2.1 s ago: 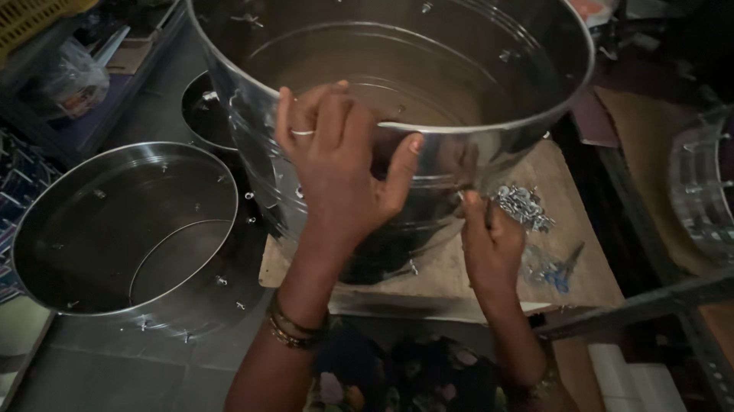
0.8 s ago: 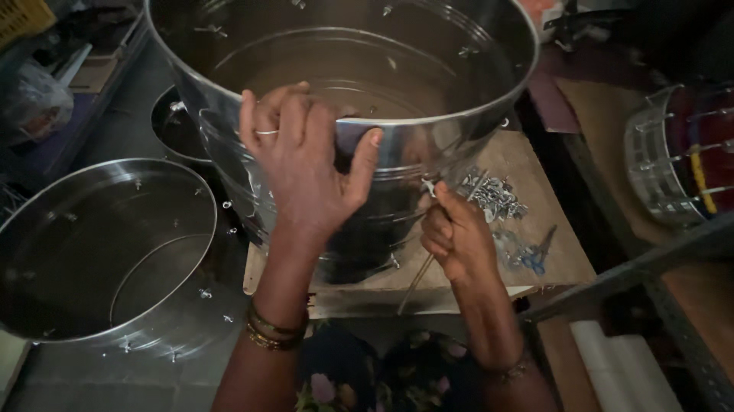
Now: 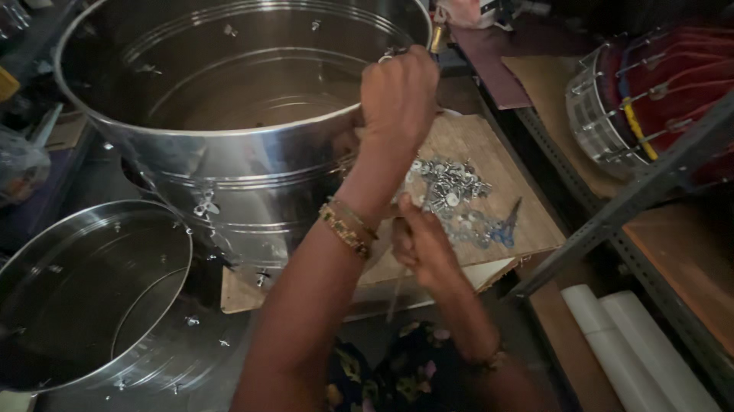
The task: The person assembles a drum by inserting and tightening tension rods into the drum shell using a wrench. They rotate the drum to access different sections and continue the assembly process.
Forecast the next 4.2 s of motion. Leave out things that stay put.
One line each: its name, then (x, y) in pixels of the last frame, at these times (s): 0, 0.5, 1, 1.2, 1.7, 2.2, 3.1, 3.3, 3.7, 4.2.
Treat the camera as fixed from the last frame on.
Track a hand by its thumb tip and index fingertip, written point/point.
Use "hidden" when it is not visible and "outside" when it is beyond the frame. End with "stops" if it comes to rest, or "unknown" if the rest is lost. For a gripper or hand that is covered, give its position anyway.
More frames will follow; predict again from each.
large steel drum shell: (252, 124) (296, 126) (290, 123) (285, 122) (286, 124) (278, 121) (273, 123) (278, 126) (273, 123) (273, 121)
thin metal rod tool: (404, 263) (468, 224) (462, 198) (451, 198) (455, 172) (455, 195) (453, 199) (464, 189) (455, 175) (460, 190)
left hand: (425, 70)/(416, 70) (423, 114)/(385, 121) (420, 106)/(387, 121) (417, 104)/(383, 125) (420, 104)/(387, 122) (415, 100)/(383, 119) stops
right hand: (409, 195)/(395, 221) (458, 178)/(441, 195) (442, 158)/(442, 179) (443, 155)/(435, 173) (432, 168)/(440, 155) (443, 146)/(439, 168) (440, 152)/(447, 165) (438, 156)/(444, 156) (433, 165)/(437, 153) (439, 154)/(443, 157)

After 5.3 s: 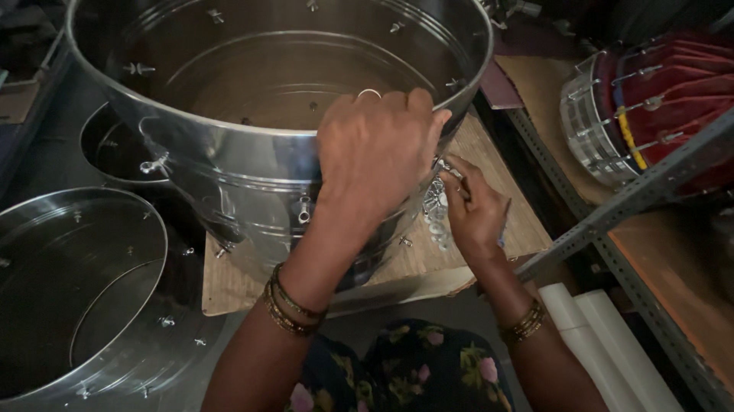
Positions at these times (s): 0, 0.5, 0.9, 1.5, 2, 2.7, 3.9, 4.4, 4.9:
large steel drum shell: (284, 121) (284, 123) (294, 130) (300, 124) (288, 139) (259, 133) (242, 119) (250, 113) (296, 124)
thin metal rod tool: (461, 185) (465, 173) (470, 210) (468, 206) (448, 235) (475, 169) (448, 158) (443, 154) (483, 178)
left hand: (447, 115)/(409, 126) (444, 114)/(411, 124) (450, 124)/(414, 129) (459, 120)/(413, 126) (425, 137)/(367, 137) (423, 106)/(382, 107) (440, 88)/(414, 89) (439, 87)/(412, 89) (406, 123)/(352, 140)
right hand: (443, 174)/(453, 157) (445, 159)/(452, 175) (455, 151)/(468, 173) (452, 154)/(446, 179) (447, 175)/(445, 211) (456, 167)/(459, 151) (433, 153)/(437, 130) (438, 146)/(435, 129) (424, 207)/(424, 182)

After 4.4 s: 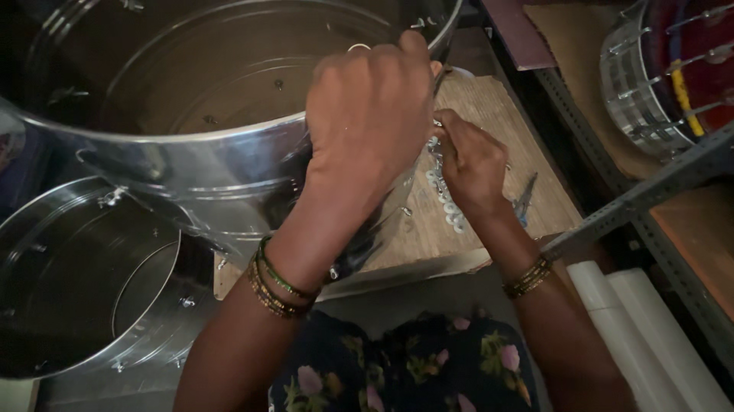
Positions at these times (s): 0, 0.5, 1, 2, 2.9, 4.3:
large steel drum shell: (229, 114) (270, 128) (259, 140) (248, 128) (260, 131) (302, 103)
thin metal rod tool: (447, 140) (493, 164) (536, 186) hidden (476, 201) (509, 143)
left hand: (434, 71)/(402, 75) (389, 120)/(335, 139) (421, 109)/(369, 97) (449, 89)/(409, 98) (394, 115)/(342, 118) (502, 87)/(451, 99)
right hand: (443, 130)/(437, 113) (425, 200)/(424, 173) (513, 148)/(510, 150) (469, 115)/(470, 100) (467, 138)/(457, 163) (487, 135)/(499, 115)

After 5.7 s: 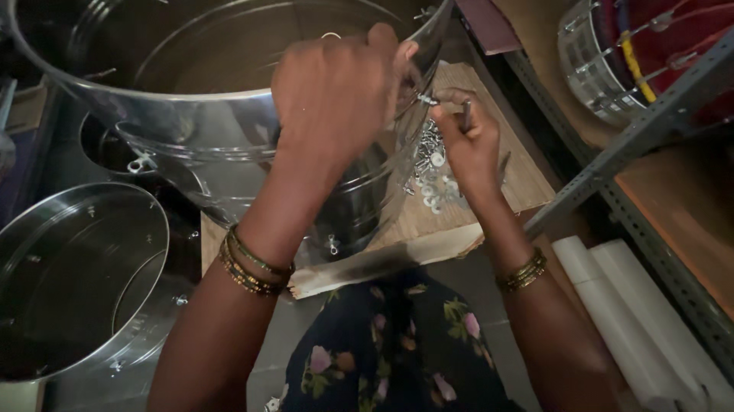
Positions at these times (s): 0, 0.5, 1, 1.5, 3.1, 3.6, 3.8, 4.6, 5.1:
large steel drum shell: (247, 92) (234, 102) (243, 103) (247, 99) (295, 146) (282, 155) (276, 159) (265, 156) (272, 155)
thin metal rod tool: (467, 121) (459, 165) (426, 199) hidden hidden hidden (391, 285) (400, 249) (392, 278)
left hand: (414, 50)/(373, 65) (410, 46)/(367, 60) (401, 38)/(369, 55) (399, 38)/(372, 43) (205, 143)/(140, 116) unknown
right hand: (435, 114)/(439, 100) (446, 131)/(448, 122) (413, 196)/(415, 187) (414, 192)/(413, 183) (362, 265)/(364, 270) (364, 252)/(361, 255) (381, 249)/(381, 256) (384, 239)/(384, 243) (387, 238)/(385, 248)

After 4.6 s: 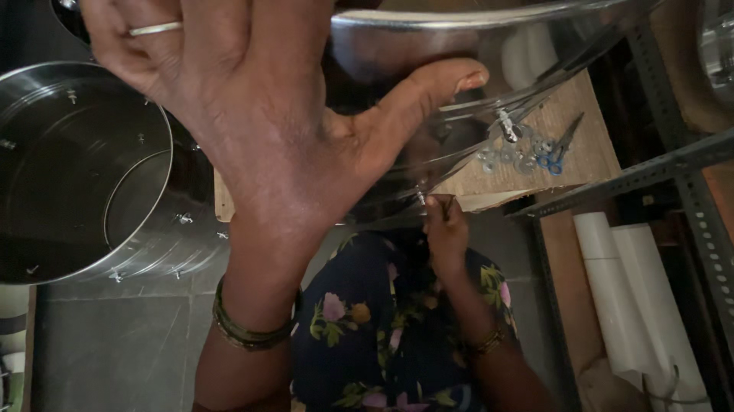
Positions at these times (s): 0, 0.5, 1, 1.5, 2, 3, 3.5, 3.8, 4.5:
large steel drum shell: (384, 86) (389, 85) (407, 92) (390, 79) (349, 102) (382, 122) (385, 103) (372, 93) (353, 79)
thin metal rod tool: (445, 213) (428, 242) (426, 243) (425, 244) (446, 227) (429, 245) (420, 255) (422, 250) (421, 247)
left hand: (424, 96)/outside (441, 78)/outside (418, 96)/outside (395, 99)/outside (508, 91)/outside (397, 128)/outside (471, 109)/outside (463, 118)/outside (466, 119)/(367, 19)
right hand: (429, 198)/(426, 201) (430, 197)/(426, 207) (424, 206)/(431, 197) (430, 195)/(422, 206) (446, 170)/(439, 184) (411, 223)/(402, 229) (422, 205)/(411, 215) stops

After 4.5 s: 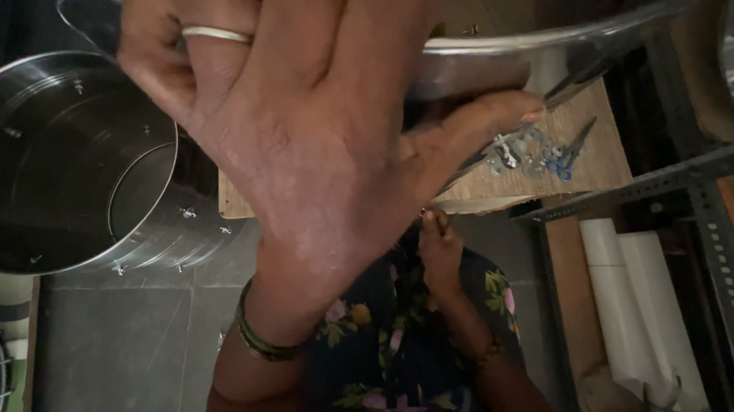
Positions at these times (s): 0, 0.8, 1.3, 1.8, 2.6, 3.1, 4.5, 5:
large steel drum shell: (378, 86) (366, 105) (379, 99) (383, 107) (389, 123) (385, 111) (384, 124) (383, 128)
thin metal rod tool: (428, 251) (426, 247) (430, 245) (460, 233) (432, 259) (412, 277) hidden hidden
left hand: (498, 132)/(397, 22) (252, 76)/(160, 8) (289, 54)/outside unknown
right hand: (430, 214)/(422, 215) (427, 199)/(424, 210) (441, 193)/(439, 205) (468, 186)/(462, 200) (411, 233)/(401, 236) (415, 225)/(402, 234) (405, 230)/(409, 232) (395, 233)/(410, 226)

